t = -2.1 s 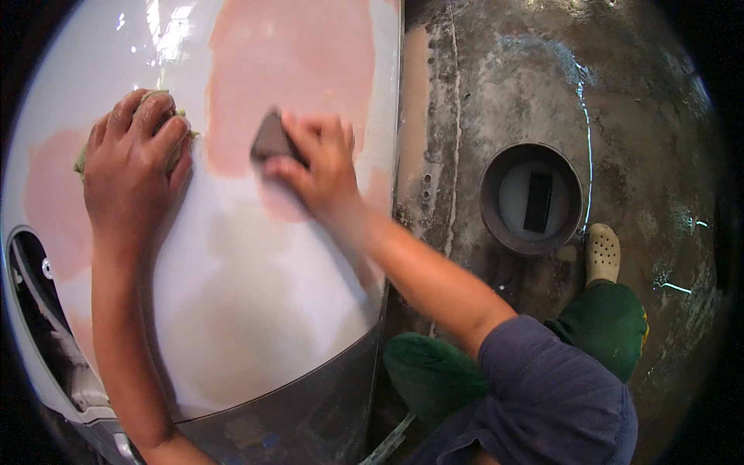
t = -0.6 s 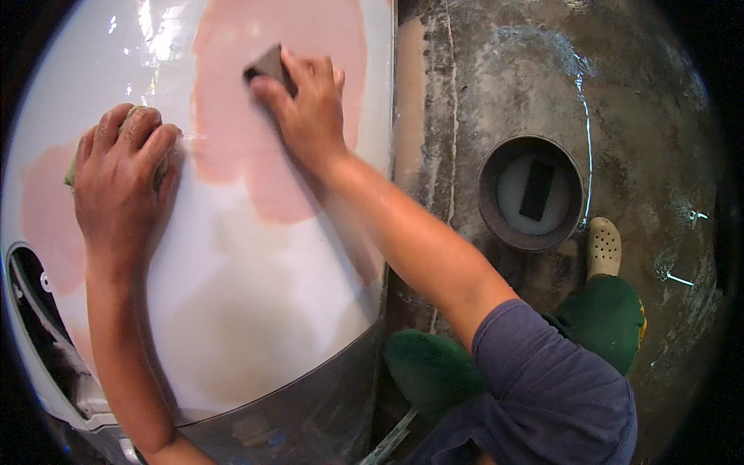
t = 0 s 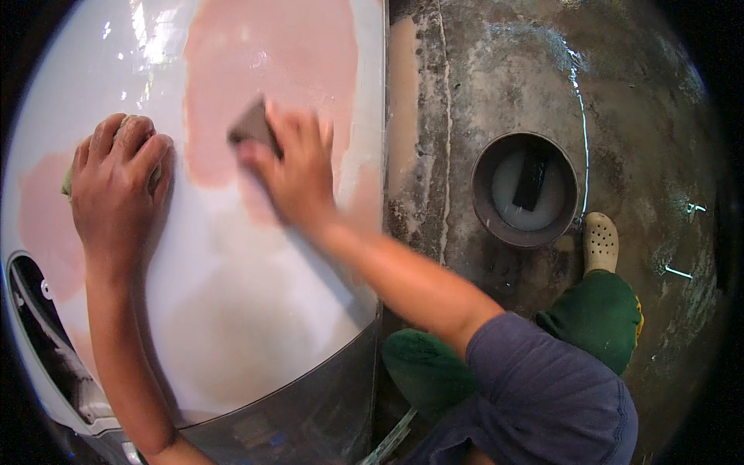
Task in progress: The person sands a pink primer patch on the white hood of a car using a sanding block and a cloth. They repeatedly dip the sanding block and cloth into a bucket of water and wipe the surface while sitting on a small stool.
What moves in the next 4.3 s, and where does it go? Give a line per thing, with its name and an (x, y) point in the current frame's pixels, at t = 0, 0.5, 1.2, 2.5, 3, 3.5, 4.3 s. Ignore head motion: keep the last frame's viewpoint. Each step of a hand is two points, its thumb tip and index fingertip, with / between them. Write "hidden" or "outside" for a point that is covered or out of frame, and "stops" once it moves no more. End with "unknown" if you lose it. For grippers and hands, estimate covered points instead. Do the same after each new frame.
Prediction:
dark sanding block with sandpaper: (257, 130) (262, 183) (250, 77) (531, 110) (526, 108) (522, 68) (502, 34)
green cloth: (117, 158) (111, 173) (126, 167) (507, 196) (532, 111) stops
black bucket with yellow handle: (525, 189) (525, 189) (525, 189) (525, 189) (493, 204) (507, 193) (528, 91)
left hand: (146, 157)/(145, 151) (144, 169)/(145, 160) (154, 173)/(159, 141) (531, 206)/(520, 194) (539, 209)/(529, 210) (530, 209)/(515, 202) (582, 139)/(573, 112)
right hand: (238, 145)/(264, 98) (246, 190)/(265, 139) (238, 122)/(259, 68) (543, 85)/(531, 88) (523, 78)/(528, 86) (510, 38)/(515, 60) (494, 1)/(489, 16)

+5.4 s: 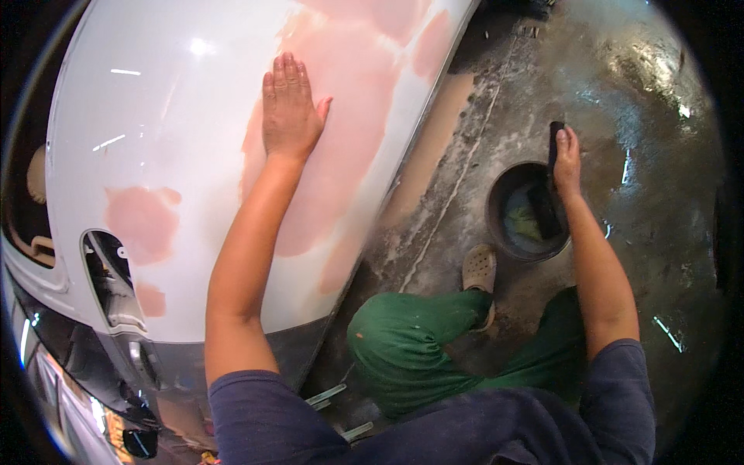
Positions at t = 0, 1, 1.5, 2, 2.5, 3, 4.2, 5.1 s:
left hand: (329, 96)/(299, 61) (363, 197)/(365, 157) (370, 169)/(384, 132) (314, 185)/(330, 144) (244, 214)/(260, 167) (315, 182)/(334, 140) (287, 112)/(284, 66) (377, 102)/(357, 65)

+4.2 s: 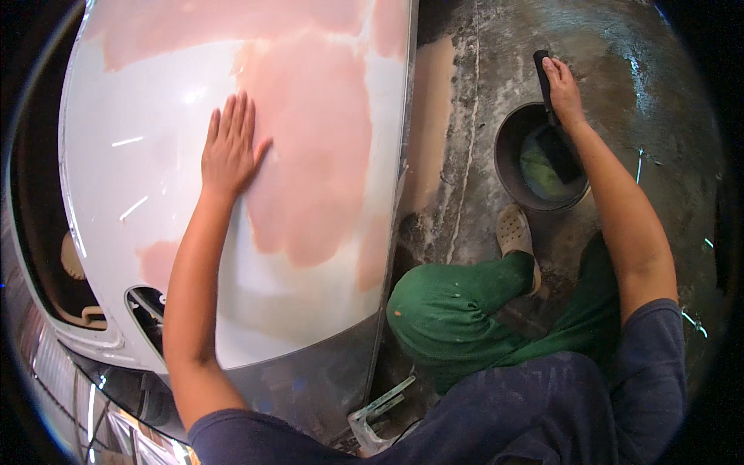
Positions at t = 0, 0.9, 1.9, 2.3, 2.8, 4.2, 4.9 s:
green cloth: (538, 171) (538, 171) (538, 171) (538, 171) (538, 171) (558, 186) (226, 155)
left hand: (268, 139)/(248, 101) (351, 99)/(318, 72) (328, 285)/(331, 253) (307, 302)/(307, 270) (366, 271)/(371, 241) (571, 182)/(565, 177) (226, 159)/(205, 149)
right hand: (544, 59)/(551, 59) (546, 59)/(549, 60) (545, 58)/(545, 60) (543, 58)/(542, 59) (545, 56)/(540, 58) (549, 49)/(543, 50) (558, 57)/(556, 58)

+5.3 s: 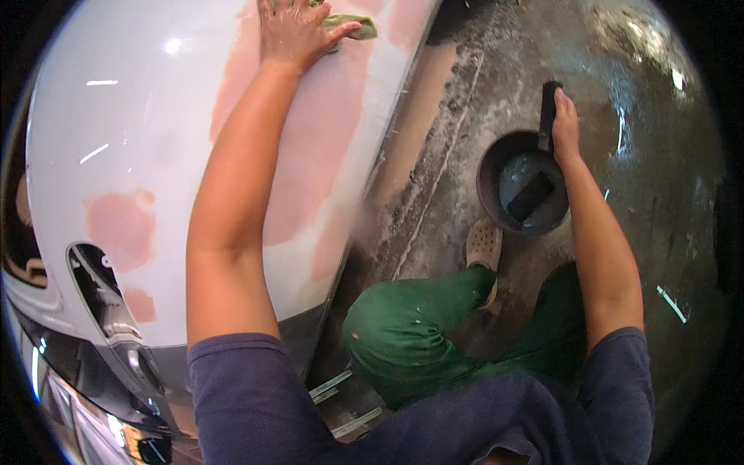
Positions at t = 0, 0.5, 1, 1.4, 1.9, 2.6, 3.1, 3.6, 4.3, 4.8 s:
dark sanding block with sandpaper: (548, 115) (551, 118) (552, 122) (553, 115) (555, 117) (525, 141) (519, 188) (512, 147) hidden hidden
green cloth: (325, 26) (326, 242) (352, 238) (411, 80) (381, 137) (527, 198) hidden hidden hidden hidden
black bucket with yellow handle: (524, 184) (524, 184) (524, 184) (524, 184) (524, 184) (524, 184) (524, 184) (533, 192) (528, 174) (620, 356)
left hand: (346, 15)/(319, 3) (323, 262)/(329, 248) (347, 249)/(349, 241) (401, 75)/(408, 72) (368, 136)/(373, 129) (511, 206)/(514, 185) (490, 208)/(488, 172) (500, 170)/(491, 142) (401, 355)/(409, 312) (379, 300)/(383, 297)
right hand: (558, 92)/(555, 93) (552, 91)/(549, 89) (548, 88)/(544, 91) (549, 86)/(545, 88) (547, 85)/(543, 88) (503, 129)/(508, 138) (493, 167)/(510, 167) (569, 144)/(568, 161) (528, 187)/(532, 202) (578, 355)/(587, 372)

